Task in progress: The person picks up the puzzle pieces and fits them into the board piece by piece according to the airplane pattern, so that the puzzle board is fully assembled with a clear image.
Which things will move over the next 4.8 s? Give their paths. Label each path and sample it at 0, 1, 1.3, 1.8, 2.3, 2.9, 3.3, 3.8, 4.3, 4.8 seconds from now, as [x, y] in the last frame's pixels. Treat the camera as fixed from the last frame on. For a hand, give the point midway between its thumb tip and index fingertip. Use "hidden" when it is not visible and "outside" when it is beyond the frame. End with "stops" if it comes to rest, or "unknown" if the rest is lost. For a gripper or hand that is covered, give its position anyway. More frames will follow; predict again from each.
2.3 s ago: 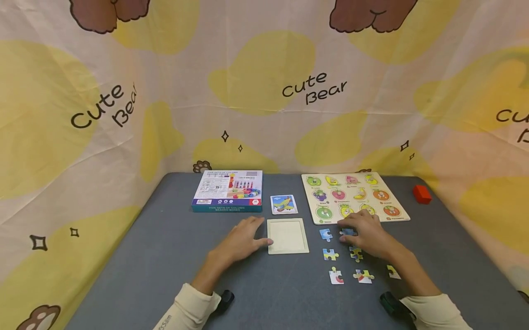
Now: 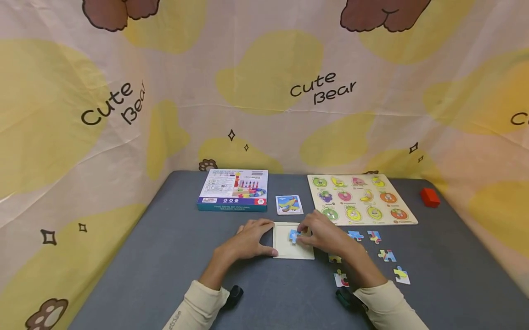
blue sky corner puzzle piece: [294, 237] [280, 229] stops
blue sky edge puzzle piece: [356, 236] [356, 236] [356, 236] [356, 236] [356, 236] [356, 236] [353, 234] [353, 235] [347, 232] [322, 235]
right hand: [295, 238] [280, 230] [281, 230] [293, 231] [324, 234] [348, 236] [351, 237] [352, 239] [345, 237] [321, 238]

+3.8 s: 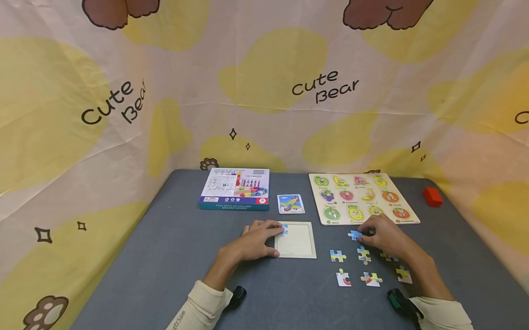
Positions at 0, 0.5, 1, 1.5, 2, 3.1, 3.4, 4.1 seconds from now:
blue sky edge puzzle piece: [355, 235] [349, 232] [324, 235] [303, 230] [294, 228] stops
right hand: [355, 238] [347, 236] [323, 238] [302, 233] [294, 231] stops

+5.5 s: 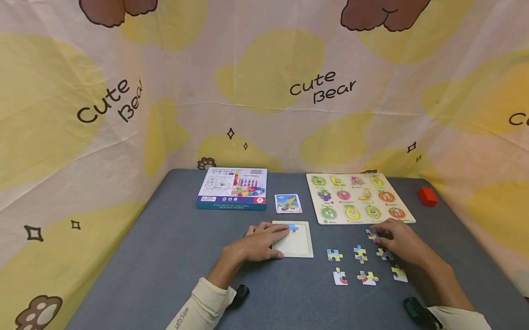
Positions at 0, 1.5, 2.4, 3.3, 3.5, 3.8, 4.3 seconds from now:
airplane tail corner puzzle piece: [372, 234] [374, 234] [327, 228] [303, 229] stops
right hand: [370, 237] [373, 239] [327, 230] [302, 231] stops

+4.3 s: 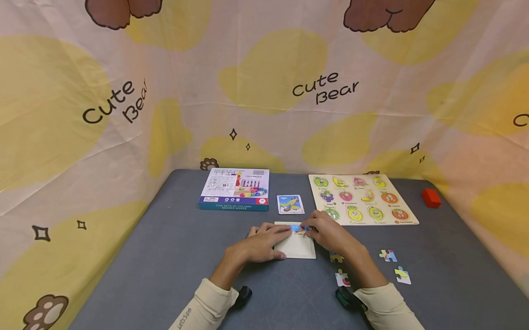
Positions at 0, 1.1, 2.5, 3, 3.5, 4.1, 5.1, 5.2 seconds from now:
blue and yellow edge puzzle piece: [336, 258] [336, 258] [336, 258] [337, 256] [336, 256] [329, 248] [286, 239] [285, 239]
right hand: [301, 231] [301, 231] [320, 243] [336, 262] [335, 262] [329, 252] [287, 241] [287, 241]

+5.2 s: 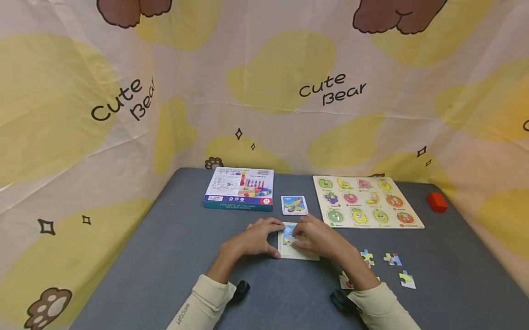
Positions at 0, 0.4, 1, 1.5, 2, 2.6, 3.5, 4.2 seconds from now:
right hand: [290, 242] [288, 242] [287, 241] [288, 241] [289, 240] [306, 240] [360, 259] [367, 263]

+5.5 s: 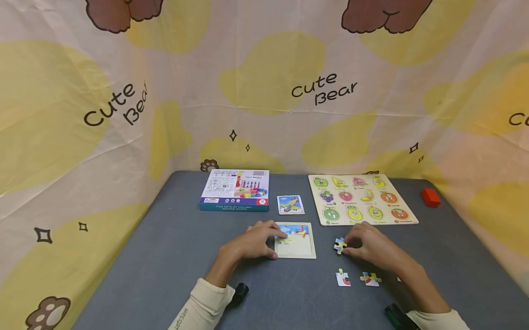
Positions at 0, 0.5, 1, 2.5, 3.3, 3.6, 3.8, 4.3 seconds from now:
yellow airplane body puzzle piece: [341, 245] [314, 241] [297, 242] stops
right hand: [339, 250] [313, 245] [299, 244] [292, 241] [298, 239] [312, 239] [326, 241] [361, 248]

